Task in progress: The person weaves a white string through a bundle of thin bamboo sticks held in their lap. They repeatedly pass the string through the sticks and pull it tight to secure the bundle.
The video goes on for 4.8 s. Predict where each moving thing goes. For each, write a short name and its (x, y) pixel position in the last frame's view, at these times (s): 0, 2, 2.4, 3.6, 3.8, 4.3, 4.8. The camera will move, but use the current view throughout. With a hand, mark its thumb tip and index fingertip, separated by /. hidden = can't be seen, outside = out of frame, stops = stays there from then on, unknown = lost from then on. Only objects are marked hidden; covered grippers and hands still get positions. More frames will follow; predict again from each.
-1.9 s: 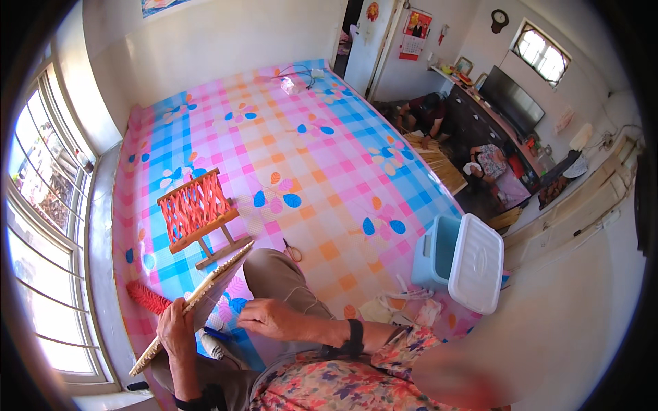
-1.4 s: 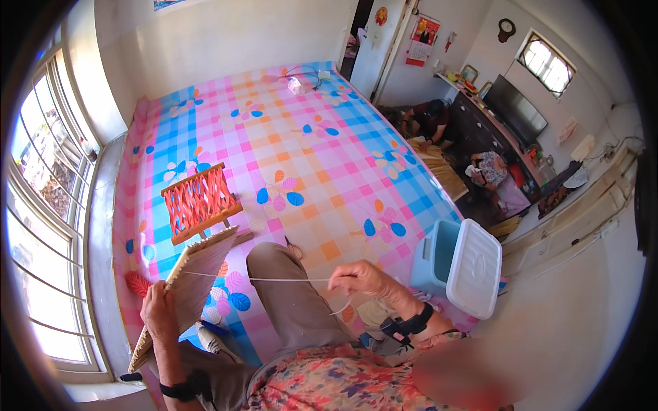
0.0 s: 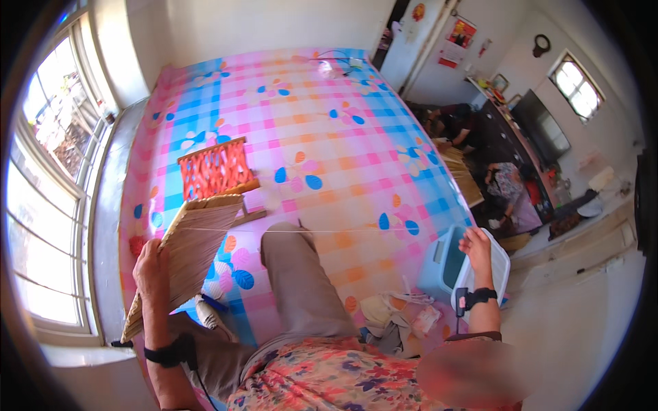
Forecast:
bamboo stick mat: (187, 255) (187, 251) (170, 246) (166, 238) stops
white string with needle: (329, 231) (287, 246) (283, 237) (270, 237) stops
left hand: (163, 249)/(158, 242) (173, 250)/(165, 243) (163, 245)/(155, 239) (164, 238)/(156, 238) stops
right hand: (467, 230)/(466, 229) (215, 240)/(211, 232) (197, 229)/(196, 224) (187, 231)/(176, 221) (192, 234)/(180, 223) stops

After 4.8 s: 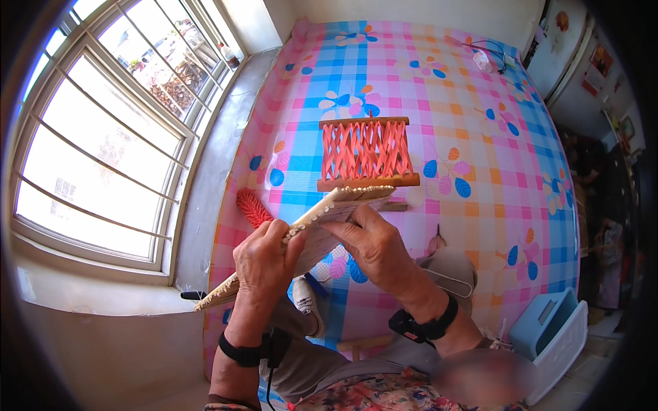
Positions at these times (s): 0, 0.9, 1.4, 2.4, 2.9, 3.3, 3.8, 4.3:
bamboo stick mat: (308, 232) (348, 280) stops
left hand: (301, 233)/(285, 237) (380, 318)/(364, 303) (382, 318)/(373, 299) (381, 312)/(373, 293) (374, 317)/(373, 298) stops
right hand: (342, 237)/(327, 219) (401, 323)/(399, 316) (402, 325)/(398, 316) (412, 327)/(407, 315) (411, 332)/(405, 320) (411, 334)/(404, 320) (407, 333)/(403, 320) (406, 330)/(401, 318)

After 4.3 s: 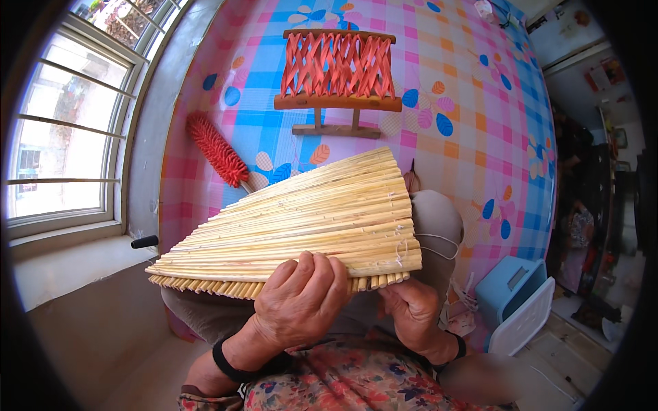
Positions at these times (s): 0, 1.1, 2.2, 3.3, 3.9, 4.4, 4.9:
bamboo stick mat: (311, 226) (299, 257) (296, 256) (298, 245) (286, 253) (244, 296) (233, 289)
white string with needle: (439, 241) (446, 265) (443, 276) (443, 266) (444, 273) (452, 308) (431, 312)
left hand: (341, 283)/(336, 259) (343, 296)/(344, 276) (347, 295)/(351, 280) (352, 293)/(359, 279) (338, 290)/(343, 279) (329, 322)/(322, 317) (320, 326)/(312, 320)
right hand: (378, 292)/(373, 279) (376, 290)/(360, 292) (383, 273)/(371, 283) (379, 265)/(376, 273) (370, 280)/(359, 278) (326, 308)/(338, 296) (313, 307)/(328, 299)

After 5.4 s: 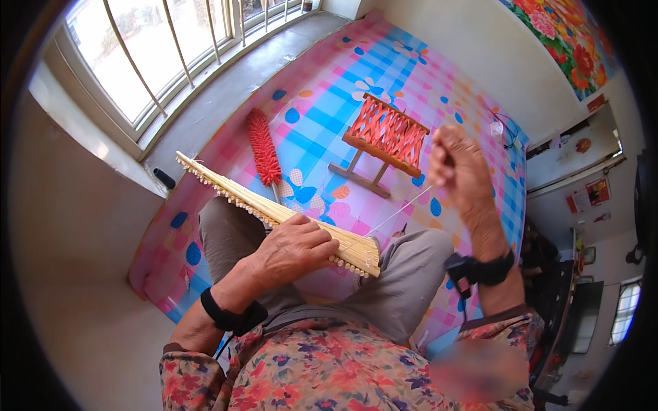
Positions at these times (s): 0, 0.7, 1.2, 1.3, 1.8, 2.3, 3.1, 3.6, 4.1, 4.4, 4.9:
bamboo stick mat: (283, 218) (276, 195) (291, 184) (294, 183) (305, 174) (301, 177) (294, 180) (304, 193) stops
white string with needle: (399, 211) (358, 252) (349, 249) (350, 239) (338, 224) (330, 242) (313, 268) (299, 286) (308, 283) (317, 277) (346, 268)
left hand: (329, 260)/(330, 248) (332, 236)/(332, 215) (345, 248)/(336, 235) (352, 242)/(343, 231) (328, 237)/(330, 237) (323, 254)/(328, 258) (301, 276)/(301, 278) (277, 278)/(279, 281) (292, 319)/(285, 316) (293, 287)/(301, 275) (303, 278)/(322, 269)
right hand: (449, 130)/(440, 138) (363, 213)/(354, 201) (347, 213)/(348, 193) (341, 211)/(342, 191) (342, 209)/(346, 188) (329, 221)/(332, 200) (325, 258)/(326, 228) (344, 275)/(336, 259) (348, 272)/(343, 252) (336, 282)/(332, 268) (372, 257)/(365, 270)

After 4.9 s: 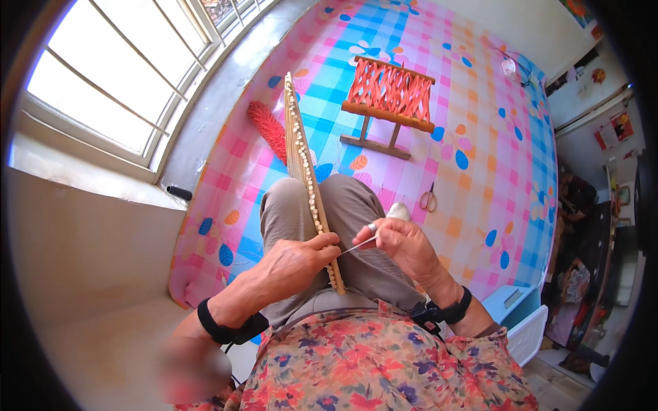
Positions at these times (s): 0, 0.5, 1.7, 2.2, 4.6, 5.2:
white string with needle: (356, 247) (374, 237) (390, 219) (392, 218) (440, 240) (430, 231)
left hand: (314, 264)/(333, 251) (323, 257)/(335, 251) (326, 261)/(342, 251) (321, 267)/(337, 256) (331, 229)/(332, 232) (336, 235)/(348, 226)
right hand: (380, 231)/(376, 246) (432, 175)/(427, 186) (459, 147)/(454, 154) (448, 146)/(446, 156) (525, 247)/(522, 248) (549, 226)/(552, 216)

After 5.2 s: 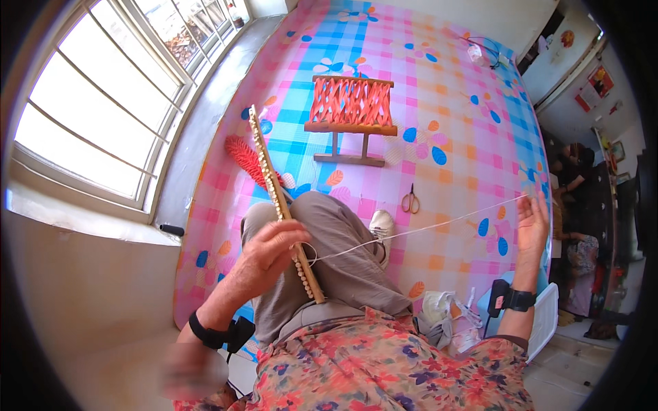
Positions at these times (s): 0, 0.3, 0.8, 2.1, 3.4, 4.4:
bamboo stick mat: (280, 206) (277, 204) (271, 220) (258, 245) (253, 240) (242, 218)
white string with needle: (411, 231) (423, 242) (330, 262) (359, 272) (360, 264) (303, 227)
left hand: (297, 249)/(306, 239) (279, 243)/(298, 230) (259, 253)/(268, 240) (253, 313)/(247, 274) (259, 309)/(252, 271) (285, 274)/(281, 250)
right hand: (534, 201)/(537, 190) (549, 186)/(557, 177) (370, 231)/(372, 196) (286, 307)/(277, 304) (298, 305)/(289, 303) (322, 275)/(308, 268)

